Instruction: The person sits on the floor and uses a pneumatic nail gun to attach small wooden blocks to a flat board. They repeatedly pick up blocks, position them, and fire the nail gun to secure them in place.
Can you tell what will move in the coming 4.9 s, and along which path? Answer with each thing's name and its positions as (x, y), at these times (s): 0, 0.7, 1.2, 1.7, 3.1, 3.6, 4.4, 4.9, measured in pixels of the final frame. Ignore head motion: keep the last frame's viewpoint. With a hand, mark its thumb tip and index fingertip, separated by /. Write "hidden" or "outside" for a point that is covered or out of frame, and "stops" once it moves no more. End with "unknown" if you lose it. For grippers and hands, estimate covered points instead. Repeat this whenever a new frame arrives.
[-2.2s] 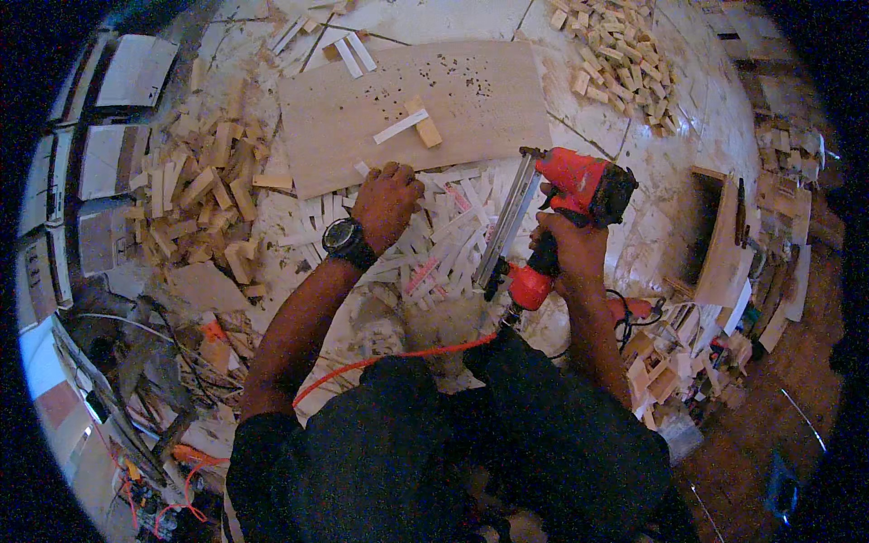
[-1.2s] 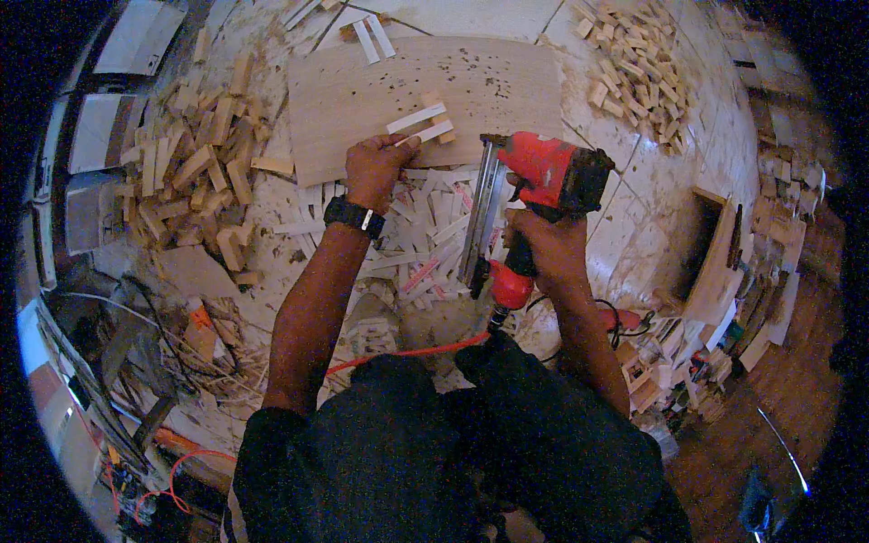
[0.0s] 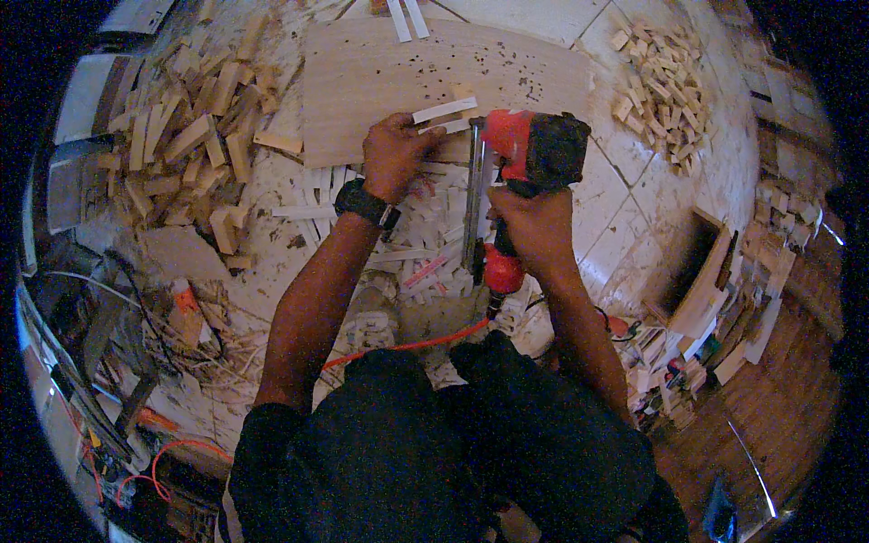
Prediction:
red pneumatic nail gun: (519, 182) (519, 179) (511, 177) (582, 216) (570, 227) (575, 229) (558, 215) (519, 189)
orange air hose: (410, 346) (410, 345) (412, 348) (403, 339) (411, 355) (383, 362) (415, 355) (411, 350)
small wooden block: (464, 110) (464, 110) (464, 110) (464, 90) hidden hidden hidden hidden
thin white strip: (444, 109) (444, 109) (444, 109) (440, 79) outside stops
thin white strip: (449, 126) (453, 124) (452, 123) (447, 92) outside stops
left hand: (441, 134)/(425, 134) (440, 132)/(428, 133) (441, 131)/(424, 133) (430, 96)/(417, 97) (466, 141)/(442, 109) (340, 170)/(348, 155) (431, 134)/(430, 123) (434, 134)/(434, 120)
right hand: (493, 191)/(503, 175) (494, 189)/(503, 168) (489, 186)/(496, 166) (565, 216)/(576, 205) (556, 232)/(569, 208) (560, 236)/(573, 210) (532, 227)/(544, 197) (493, 199)/(502, 180)

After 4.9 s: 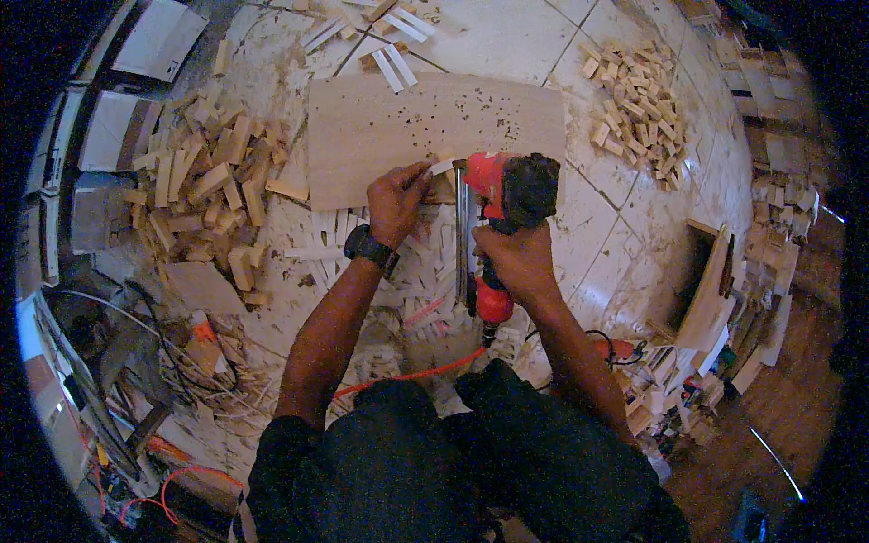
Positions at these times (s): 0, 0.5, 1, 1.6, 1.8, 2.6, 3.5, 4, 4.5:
red pneumatic nail gun: (502, 221) (498, 220) (488, 216) (534, 219) (555, 243) (561, 252) (519, 239) (495, 226) (489, 223)
orange air hose: (411, 375) (413, 374) (415, 372) (414, 374) (412, 375) (429, 379) (424, 379) (420, 379) (415, 376)
left hand: (425, 179)/(425, 166) (431, 182)/(430, 170) (433, 182)/(431, 171) (434, 173)/(429, 159) (419, 163)/(402, 143) (431, 211)/(432, 209) (425, 179)/(415, 171) (430, 180)/(423, 175) (431, 178)/(424, 176)
right hand: (480, 233)/(487, 214) (476, 233)/(485, 214) (471, 228)/(471, 197) (512, 223)/(518, 211) (540, 242)/(546, 219) (542, 250)/(548, 244) (496, 251)/(506, 235) (474, 236)/(480, 225) (470, 239)/(473, 221)

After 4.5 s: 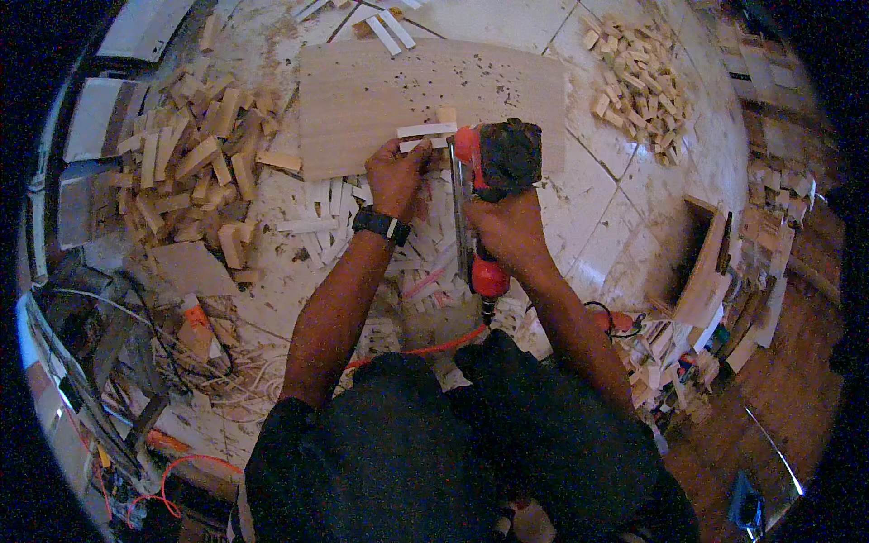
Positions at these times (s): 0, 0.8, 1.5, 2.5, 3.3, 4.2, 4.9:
red pneumatic nail gun: (492, 190) (565, 221) (564, 217) (564, 220) (570, 220) (545, 204) (508, 182)
orange air hose: (418, 350) (408, 348) (404, 355) (422, 355) (413, 354) (405, 348) (398, 343)
small wooden block: (448, 128) (426, 51) (376, 0) stops
thin white strip: (426, 129) (400, 38) (349, 4) stops
thin white strip: (426, 144) (401, 50) (355, 12) stops
dark-stained wooden block: hidden hidden (420, 133) (457, 129) stops
thin white strip: hidden hidden hidden hidden (415, 91) (449, 124) (448, 130)
left hand: (429, 146)/(422, 143) (403, 70)/(396, 58) (417, 119)/(389, 102) (396, 184)/(379, 183) (345, 117)/(337, 105) (436, 122)/(429, 121) (439, 130)/(434, 130)
right hand: (472, 206)/(475, 187) (552, 217)/(563, 208) (549, 218)/(558, 194) (546, 218)/(556, 202) (551, 221)/(559, 196) (521, 210)/(529, 199) (481, 194)/(491, 174)

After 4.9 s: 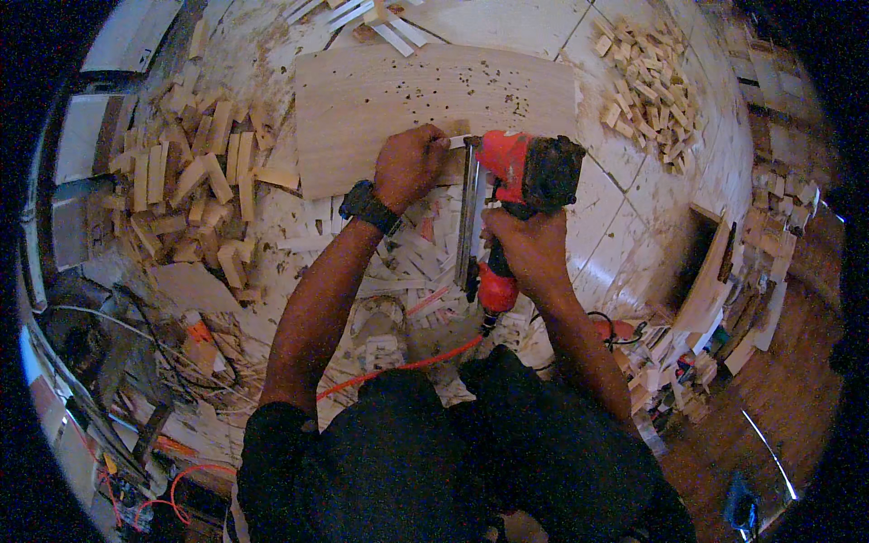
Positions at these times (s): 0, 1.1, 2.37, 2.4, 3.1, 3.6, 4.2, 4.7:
red pneumatic nail gun: (516, 202) (553, 217) (575, 243) (575, 238) (531, 216) (510, 205) (505, 202) (552, 221)
orange air hose: (403, 367) (406, 365) (430, 377) (430, 373) (416, 372) (414, 370) (410, 371) (409, 361)
thin white strip: hidden hidden (432, 173) (433, 167) (448, 148) stops
left hand: (444, 142)/(439, 141) (448, 135)/(439, 131) (403, 187)/(405, 177) (404, 179)/(405, 171) (416, 148)/(401, 124) (418, 150)/(403, 126) (419, 148)/(404, 121) (417, 145)/(415, 123)
right hand: (488, 215)/(499, 194) (526, 221)/(535, 201) (554, 243)/(563, 222) (552, 242)/(561, 219) (504, 228)/(514, 207) (485, 222)/(495, 202) (478, 215)/(487, 191) (530, 224)/(541, 203)

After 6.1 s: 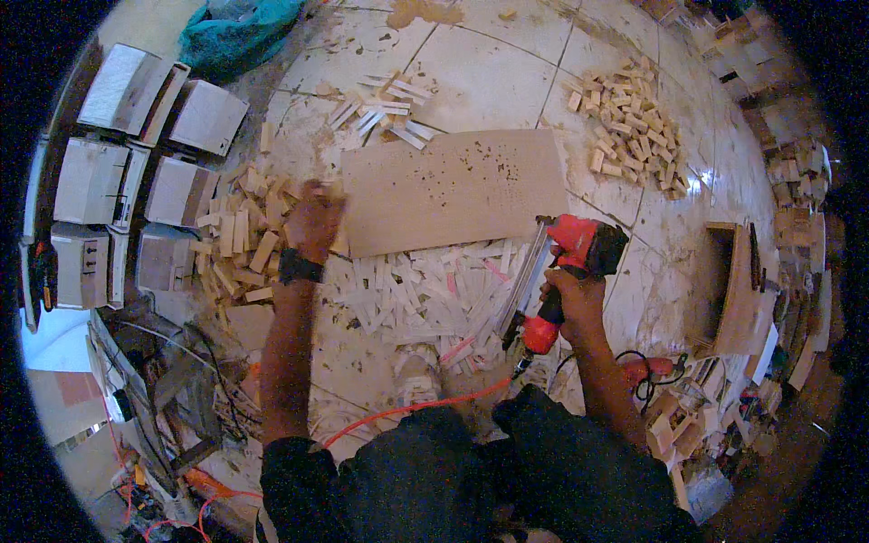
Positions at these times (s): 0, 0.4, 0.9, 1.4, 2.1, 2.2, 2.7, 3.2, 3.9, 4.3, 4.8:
red pneumatic nail gun: (565, 269) (567, 272) (569, 273) (566, 274) (565, 275) (566, 275) (572, 277) (576, 276) (552, 265) (522, 250) (505, 243)
orange air hose: (414, 406) (444, 402) (457, 398) (451, 399) (454, 400) (455, 399) (455, 399) (459, 398) (436, 396) (435, 392) (430, 389)
small wooden block: (330, 194) (460, 207) (463, 216) (465, 206) (476, 216) (476, 216) (467, 210) stops
left hand: (349, 203)/(328, 186) (476, 214)/(441, 194) (478, 266)/(464, 253) (476, 225)/(454, 213) (467, 236)/(462, 238) (470, 235)/(462, 236) (487, 226)/(458, 215) (508, 262)/(496, 252) (445, 213)/(443, 216) (451, 215)/(446, 213) (455, 214)/(453, 215)
right hand: (549, 271)/(556, 252) (551, 277)/(559, 256) (551, 274)/(560, 262) (550, 276)/(557, 257) (548, 276)/(554, 258) (550, 276)/(556, 258) (554, 279)/(561, 259) (558, 280)/(565, 262) (532, 276)/(538, 256) (500, 264)/(508, 246) (487, 255)/(492, 242)

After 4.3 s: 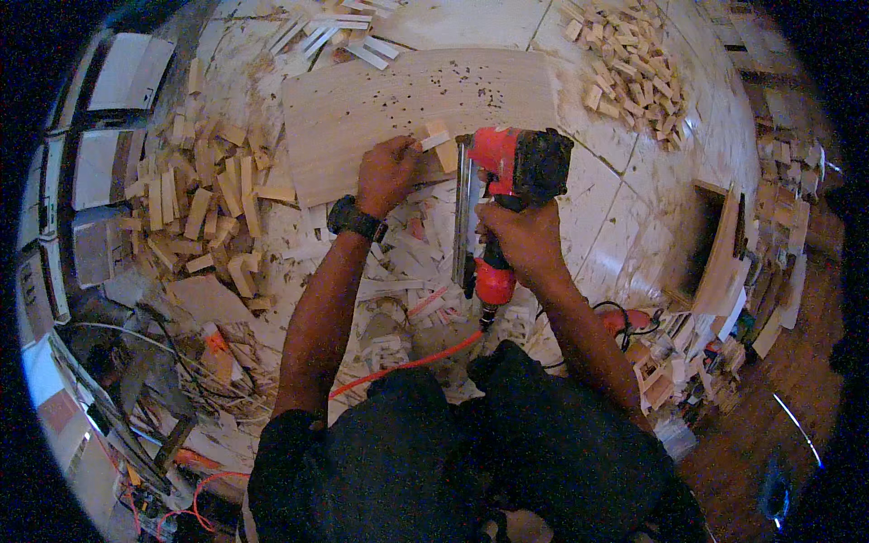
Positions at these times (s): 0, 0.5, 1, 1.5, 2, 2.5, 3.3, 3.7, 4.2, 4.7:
red pneumatic nail gun: (508, 195) (488, 186) (486, 181) (531, 200) (571, 227) (575, 228) (564, 222) (532, 213) (505, 202) (497, 200)
orange air hose: (409, 364) (403, 361) (408, 361) (408, 364) (418, 368) (421, 368) (435, 367) (428, 368) stops
thin white strip: hidden hidden hidden hidden hidden hidden (439, 168) (425, 155) stops
left hand: (418, 147)/(412, 144) (423, 146)/(419, 147) (425, 147)/(423, 147) (425, 140)/(420, 140) (458, 217)/(466, 202) (474, 219)/(461, 201) (418, 178)/(417, 170) (412, 173)/(400, 155) (423, 167)/(406, 151) (423, 165)/(405, 154)
right hand: (481, 211)/(490, 190) (464, 200)/(472, 184) (463, 194)/(468, 180) (507, 205)/(515, 188) (554, 227)/(561, 204) (557, 227)/(563, 204) (545, 222)/(551, 209) (506, 224)/(516, 200) (481, 214)/(491, 196) (474, 210)/(483, 189)

